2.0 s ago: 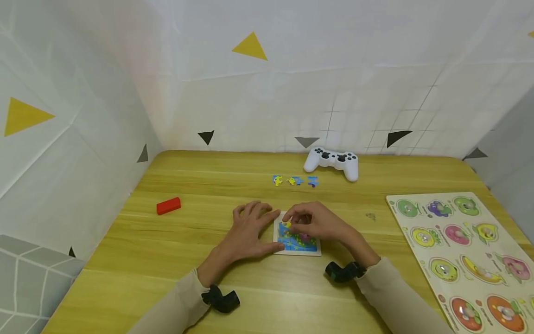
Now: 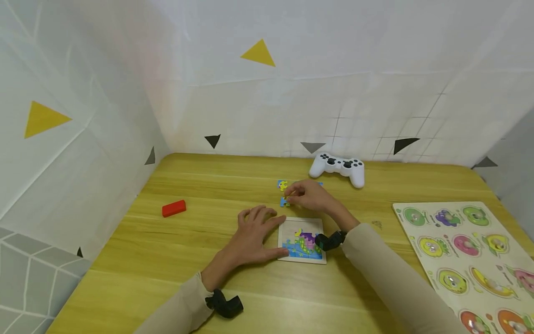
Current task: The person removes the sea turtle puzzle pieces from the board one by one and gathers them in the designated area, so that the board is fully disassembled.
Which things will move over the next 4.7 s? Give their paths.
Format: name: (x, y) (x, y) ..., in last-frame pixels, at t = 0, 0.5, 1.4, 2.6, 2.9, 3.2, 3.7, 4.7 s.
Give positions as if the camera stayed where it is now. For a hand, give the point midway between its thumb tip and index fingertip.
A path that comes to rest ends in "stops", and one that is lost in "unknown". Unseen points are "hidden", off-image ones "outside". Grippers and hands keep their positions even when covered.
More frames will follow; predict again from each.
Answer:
right hand: (292, 198) (290, 202) (289, 200) (289, 196) (296, 197) (304, 200) (311, 219) (306, 237)

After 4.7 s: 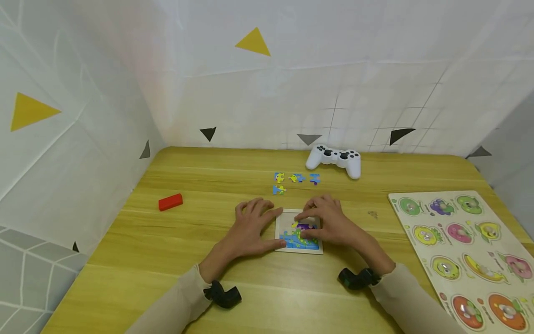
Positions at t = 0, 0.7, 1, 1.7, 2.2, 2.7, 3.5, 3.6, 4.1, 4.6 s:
green, yellow and purple puzzle piece: (299, 229) (299, 230) (299, 229) (298, 229) (298, 229) (300, 227) (299, 226) (299, 224) (301, 213) (300, 200)
right hand: (303, 229) (305, 228) (305, 227) (302, 229) (303, 228) (303, 228) (304, 226) (304, 225) (306, 212) (306, 200)

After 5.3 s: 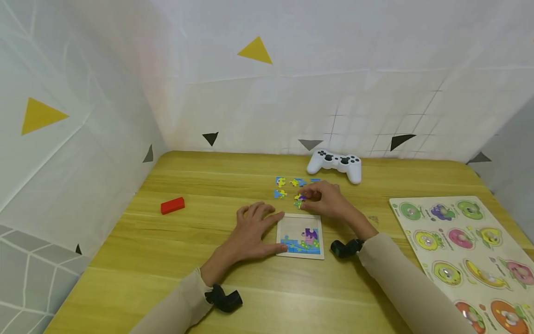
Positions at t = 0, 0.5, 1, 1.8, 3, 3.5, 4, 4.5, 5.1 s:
right hand: (304, 200) (302, 199) (301, 198) (302, 196) (318, 211) (313, 229) (313, 236) stops

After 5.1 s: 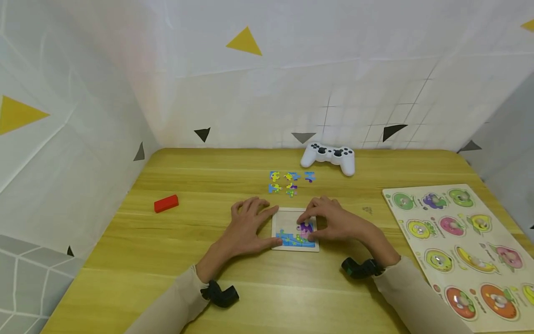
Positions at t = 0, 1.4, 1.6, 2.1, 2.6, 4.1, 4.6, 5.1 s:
purple and pink puzzle piece: (305, 227) (306, 228) (306, 228) (306, 227) (306, 221) (313, 196) (310, 193) (309, 192)
right hand: (309, 231) (309, 230) (308, 229) (308, 229) (310, 223) (317, 197) (314, 194) (313, 193)

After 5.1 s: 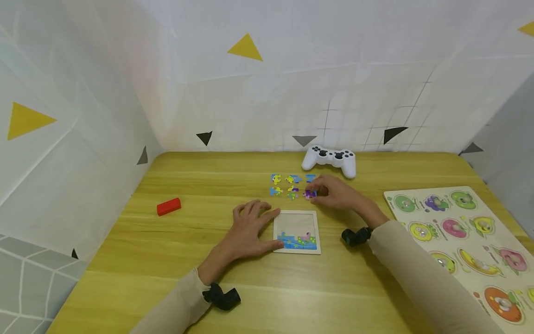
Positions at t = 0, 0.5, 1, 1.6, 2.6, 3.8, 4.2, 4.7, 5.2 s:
right hand: (314, 195) (314, 194) (315, 192) (316, 202) (301, 232) (290, 245) stops

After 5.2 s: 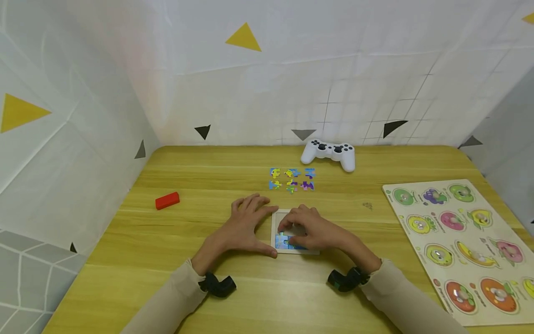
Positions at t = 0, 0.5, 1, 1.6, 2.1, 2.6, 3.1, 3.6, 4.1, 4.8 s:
light blue corner puzzle piece: (282, 241) (283, 241) (282, 241) (282, 241) (285, 233) (287, 212) (283, 201) (278, 198) stops
right hand: (290, 238) (288, 242) (286, 243) (284, 245) (288, 235) (290, 212) (286, 202) (281, 200) stops

